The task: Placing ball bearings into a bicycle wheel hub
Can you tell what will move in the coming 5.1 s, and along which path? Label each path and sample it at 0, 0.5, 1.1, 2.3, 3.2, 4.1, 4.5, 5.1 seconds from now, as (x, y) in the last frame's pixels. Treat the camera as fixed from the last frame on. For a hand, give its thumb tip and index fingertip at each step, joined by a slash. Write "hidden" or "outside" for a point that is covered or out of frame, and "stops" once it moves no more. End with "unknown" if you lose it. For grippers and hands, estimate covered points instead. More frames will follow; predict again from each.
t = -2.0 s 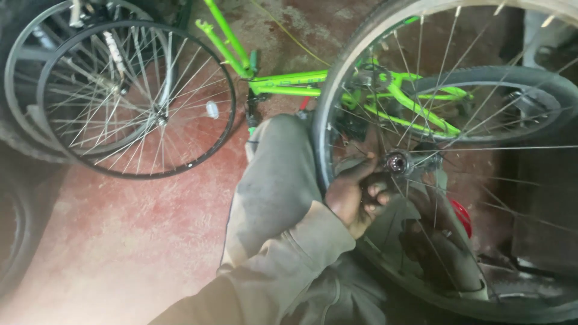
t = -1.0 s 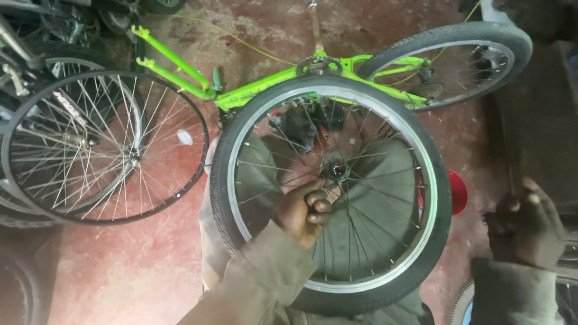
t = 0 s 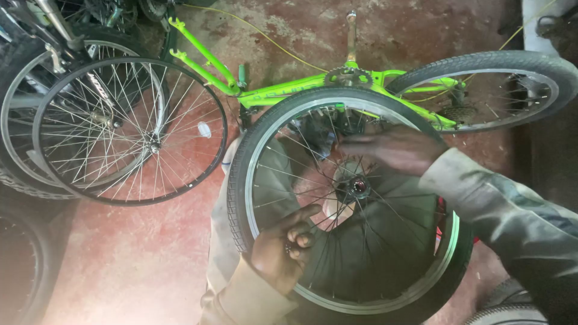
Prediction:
bicycle wheel with black tyre and silver rim: (350, 199) (368, 188) (350, 174) (343, 191) (335, 190) (388, 156) (392, 168) (435, 181)
bunch of small steel ball bearings: (288, 248) (256, 269) (280, 256) (289, 237) (286, 242) (268, 236) (284, 207) (297, 189)
left hand: (297, 219)/(314, 206) (267, 228)/(289, 212) (284, 217)/(306, 200) (292, 203)/(308, 192) (290, 208)/(303, 198) (266, 197)/(285, 185) (254, 168)/(279, 149) (231, 166)/(276, 113)
right hand: (381, 153)/(339, 145) (398, 160)/(377, 143) (381, 175)/(392, 175) (452, 140)/(419, 145) (380, 159)/(376, 137) (433, 159)/(452, 149) (441, 187)/(452, 172) (486, 190)/(503, 173)

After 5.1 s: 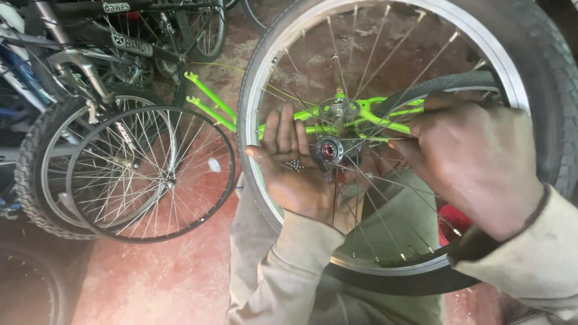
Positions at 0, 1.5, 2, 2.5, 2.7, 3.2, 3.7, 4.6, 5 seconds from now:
bicycle wheel with black tyre and silver rim: (379, 140) (405, 131) (408, 133) (414, 135) (413, 135) (414, 136) (415, 138) (418, 141) (418, 141)
bunch of small steel ball bearings: (294, 165) (315, 176) (315, 177) (311, 173) (309, 171) (307, 171) (308, 175) (312, 175) (306, 173)
left hand: (248, 150)/(275, 115) (252, 183)/(287, 117) (248, 182)/(283, 120) (239, 174)/(273, 124) (236, 171)/(272, 125) (237, 164)/(272, 131) (243, 157)/(277, 131) (240, 155)/(279, 132) (236, 154)/(275, 133)
right hand: (409, 139)/(418, 127) (447, 153)/(453, 173) (446, 158)/(453, 179) (463, 160)/(468, 177) (464, 164)/(469, 179) (467, 167)/(473, 188) (464, 177)/(470, 193) (447, 184)/(465, 197) (434, 191)/(463, 193)

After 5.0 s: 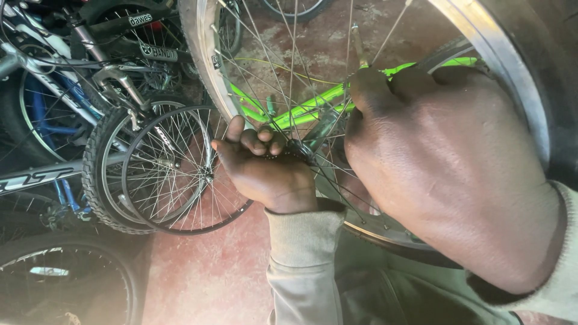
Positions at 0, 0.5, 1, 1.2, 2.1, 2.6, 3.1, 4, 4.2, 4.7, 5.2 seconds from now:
bicycle wheel with black tyre and silver rim: (352, 108) (350, 110) (343, 114) (342, 116) (332, 115) (342, 115) (387, 97) (375, 100) (373, 115) (375, 162) (375, 153)
bunch of small steel ball bearings: (275, 157) (269, 158) (267, 169) (269, 169) (271, 174) (271, 179) hidden hidden hidden hidden hidden
left hand: (208, 149)/(236, 125) (210, 151)/(231, 129) (216, 161)/(236, 143) (219, 162)/(237, 146) (225, 168)/(239, 156) (235, 165)/(241, 161) (221, 196)/(220, 196) (220, 194)/(226, 190) (224, 183)/(229, 185) (302, 162)/(308, 171) (311, 166)/(314, 179)
right hand: (375, 154)/(404, 152) (375, 161)/(400, 161) (384, 142)/(403, 156) (393, 124)/(401, 138) (376, 139)/(384, 143) (387, 132)/(398, 142) (421, 88)/(439, 86) (407, 100)/(410, 90) (409, 109)/(417, 103) (419, 161)/(433, 165) (406, 147)/(403, 136)

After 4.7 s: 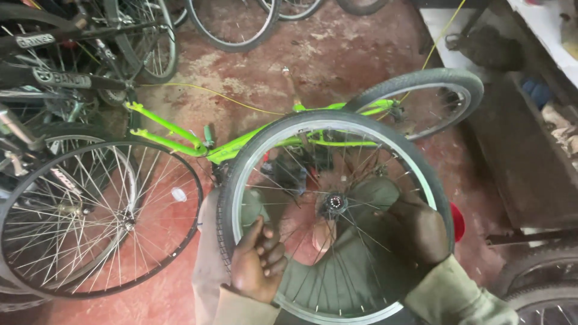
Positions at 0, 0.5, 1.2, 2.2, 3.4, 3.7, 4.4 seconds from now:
bicycle wheel with black tyre and silver rim: (335, 215) (336, 207) (331, 203) stops
right hand: (381, 217)/(394, 222) (371, 207)/(367, 194) (341, 216)/(328, 193) (340, 212)/(328, 193) (339, 209)/(331, 191) (339, 210)/(329, 191) (341, 202)/(330, 191)

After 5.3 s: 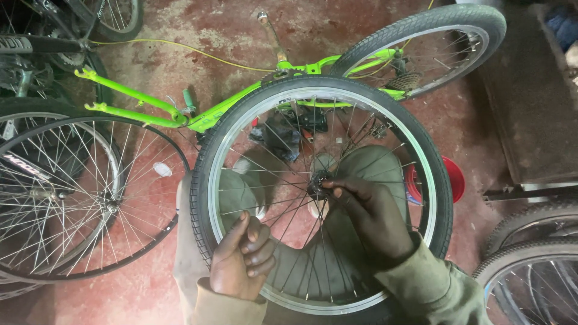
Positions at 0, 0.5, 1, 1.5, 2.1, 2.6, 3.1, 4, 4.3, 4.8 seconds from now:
right hand: (337, 192)/(323, 186) (341, 193)/(333, 187) (342, 200)/(330, 185) (349, 205)/(322, 182) (347, 203)/(326, 180) (352, 207)/(323, 182) (347, 198)/(330, 176) (347, 204)/(325, 178) stops

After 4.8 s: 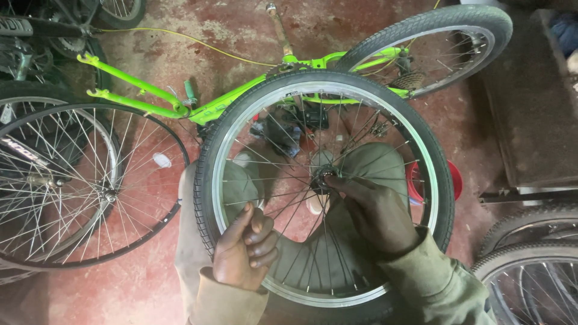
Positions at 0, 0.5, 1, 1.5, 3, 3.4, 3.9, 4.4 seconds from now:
right hand: (355, 205)/(331, 178) (357, 205)/(331, 175) (353, 201)/(328, 178) (347, 200)/(327, 178) (358, 192)/(336, 173) (360, 181)/(333, 171) (358, 181)/(335, 172) (355, 186)/(336, 174)

